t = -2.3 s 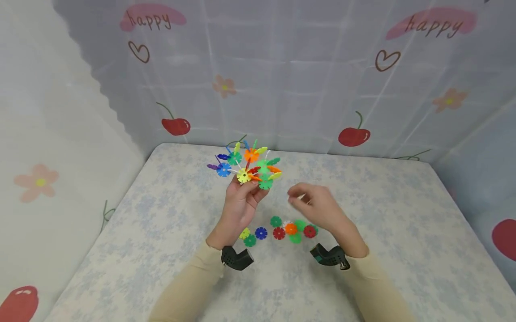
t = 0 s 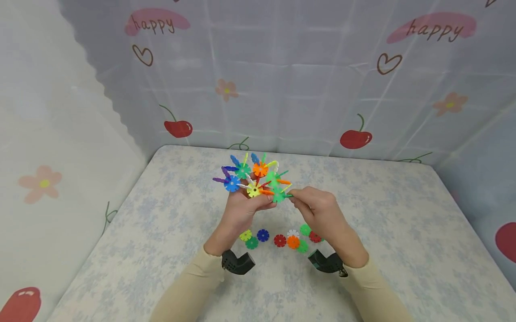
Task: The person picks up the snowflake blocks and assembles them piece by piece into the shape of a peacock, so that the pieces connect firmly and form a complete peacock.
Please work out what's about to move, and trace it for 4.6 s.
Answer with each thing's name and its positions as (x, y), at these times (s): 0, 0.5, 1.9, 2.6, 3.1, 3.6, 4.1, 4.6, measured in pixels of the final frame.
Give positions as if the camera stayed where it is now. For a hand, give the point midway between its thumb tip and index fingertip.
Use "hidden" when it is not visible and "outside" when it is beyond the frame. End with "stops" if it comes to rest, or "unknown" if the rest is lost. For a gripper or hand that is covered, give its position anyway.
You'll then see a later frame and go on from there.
multicolored snowflake block assembly: (255, 180) (254, 181) (274, 191) stops
blue snowflake block: (263, 235) (263, 235) (264, 235) (266, 193) (269, 194) (271, 192) (274, 196) (252, 177)
red snowflake block: (280, 241) (280, 241) (280, 241) (279, 212) (278, 196) (279, 195) (281, 197) (261, 184)
left hand: (269, 189) (270, 189) (264, 235) (267, 190) (271, 190) (272, 190) (275, 194) (256, 176)
right hand: (290, 198) (289, 199) (289, 217) (282, 218) (281, 201) (281, 200) (280, 201) (249, 237)

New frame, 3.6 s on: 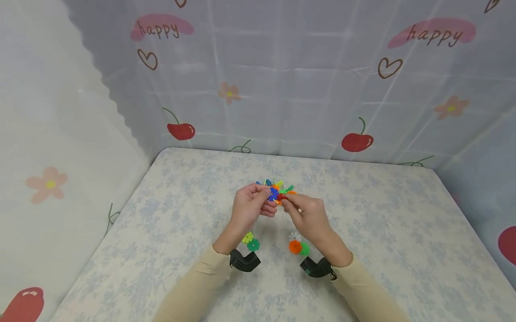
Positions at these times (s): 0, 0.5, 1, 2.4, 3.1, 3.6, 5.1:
blue snowflake block: (273, 194) (276, 198) (255, 179) (275, 211) (268, 193) (267, 197) (264, 216)
red snowflake block: (281, 197) (283, 198) (263, 185) (272, 220) (274, 203) (267, 209) hidden
yellow snowflake block: (248, 238) (247, 238) (245, 238) (283, 207) (278, 188) (276, 197) (255, 228)
dark green snowflake block: (253, 245) (253, 245) (253, 245) (253, 245) (265, 238) (289, 197) (275, 215)
left hand: (274, 192) (276, 196) (258, 178) (281, 199) (273, 194) stops
right hand: (283, 202) (282, 203) (251, 239) (283, 217) (267, 234) (285, 207) (281, 224)

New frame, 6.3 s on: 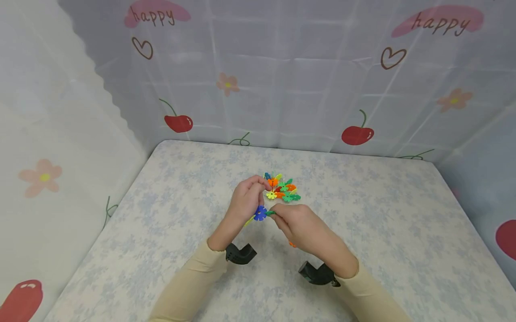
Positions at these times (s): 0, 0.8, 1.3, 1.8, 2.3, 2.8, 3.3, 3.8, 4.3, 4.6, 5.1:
blue snowflake block: (260, 213) (275, 200) (278, 203) (257, 187) (252, 189) (271, 200) (274, 203) (271, 200) (258, 205) (251, 207) (241, 210)
red snowflake block: hidden (270, 191) (267, 194) (265, 196) (260, 199) hidden hidden hidden (241, 223) (238, 221) (235, 217)
yellow snowflake block: (248, 222) (265, 206) (258, 199) (251, 193) (243, 198) (269, 213) (273, 215) (270, 211) (246, 224) (242, 218) (236, 207)
dark green snowflake block: (270, 212) (285, 198) (288, 200) (260, 177) (254, 178) (276, 191) (280, 193) (279, 190) (257, 217) (254, 214) (248, 210)
light green snowflake block: (305, 226) (305, 226) (305, 226) (305, 226) (305, 226) (293, 197) (292, 194) (287, 193) (260, 223) (257, 220) (252, 214)
red snowflake block: (318, 236) (318, 236) (318, 236) (318, 236) (318, 236) (318, 236) (318, 236) (318, 236) (318, 241) (314, 240) (305, 221)
left hand: (268, 189) (276, 184) (289, 201) (262, 175) (258, 174) (275, 189) (279, 191) (278, 190) (261, 210) (268, 203) (299, 241)
right hand: (274, 221) (286, 209) (292, 210) (311, 227) (309, 226) (300, 202) (292, 200) (289, 196) (317, 230) (314, 231) (309, 235)

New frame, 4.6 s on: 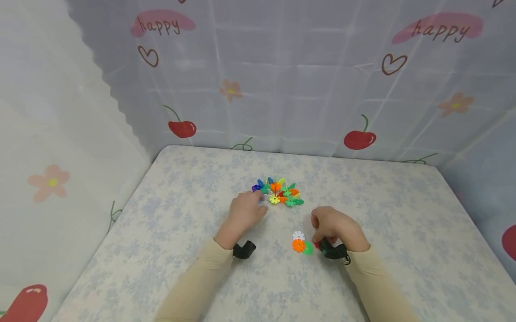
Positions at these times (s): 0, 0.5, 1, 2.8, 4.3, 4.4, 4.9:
blue snowflake block: (254, 212) (244, 215) (244, 215) hidden hidden hidden hidden
yellow snowflake block: (245, 222) (238, 211) stops
red snowflake block: (318, 245) (308, 226) (298, 207) hidden (275, 216) (275, 215) (265, 204)
orange snowflake block: (299, 246) (299, 245) (287, 209) (267, 183) (280, 203) (281, 203) (272, 194)
dark green snowflake block: (315, 241) (315, 241) (315, 241) (298, 236) (289, 203) (289, 202) (279, 193)
left hand: (271, 208) (302, 246) (292, 211) (271, 188) (279, 204) (280, 205) (273, 193)
right hand: (317, 236) (312, 240) (296, 213) (303, 234) (290, 207) (290, 207) (278, 212)

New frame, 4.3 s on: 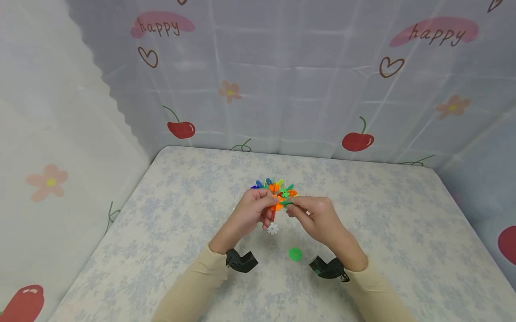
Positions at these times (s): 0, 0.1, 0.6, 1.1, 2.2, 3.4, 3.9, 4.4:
red snowflake block: (272, 216) (273, 216) (264, 204) (261, 205) (267, 213) (259, 208) (262, 205) (265, 203)
orange snowflake block: (278, 204) (279, 204) (270, 194) (264, 188) (275, 215) (264, 215) (263, 217) (271, 211)
dark green snowflake block: (286, 203) (287, 203) (278, 192) (275, 195) (274, 230) (256, 226) (254, 227) (263, 215)
white snowflake block: (272, 228) (272, 228) (272, 228) (280, 237) (285, 206) (274, 215) (272, 216) (280, 209)
left hand: (277, 205) (278, 205) (271, 194) (271, 192) (274, 206) (260, 195) (262, 195) (272, 194)
right hand: (288, 208) (288, 208) (276, 213) (282, 237) (289, 211) (277, 220) (274, 222) (285, 219)

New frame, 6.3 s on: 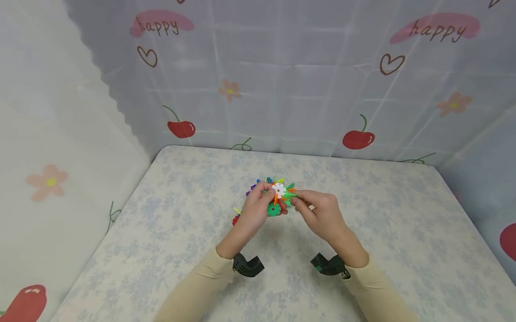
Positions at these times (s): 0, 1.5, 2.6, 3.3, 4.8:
multicolored snowflake block assembly: (274, 184) (279, 192) (287, 210) (287, 214) (303, 203)
red snowflake block: (282, 204) (271, 199) (276, 201) (279, 206) hidden
orange snowflake block: (276, 199) (263, 189) (268, 192) (270, 197) (275, 204)
dark green snowflake block: (273, 209) (264, 195) (269, 198) hidden (274, 213)
white snowflake block: (279, 190) (260, 184) (266, 188) (270, 193) (276, 194)
light green snowflake block: (289, 194) (268, 180) (272, 183) (275, 188) (287, 197)
left hand: (278, 192) (259, 189) (265, 192) (269, 194) (278, 198)
right hand: (293, 199) (288, 200) (303, 193) (295, 206) (305, 198)

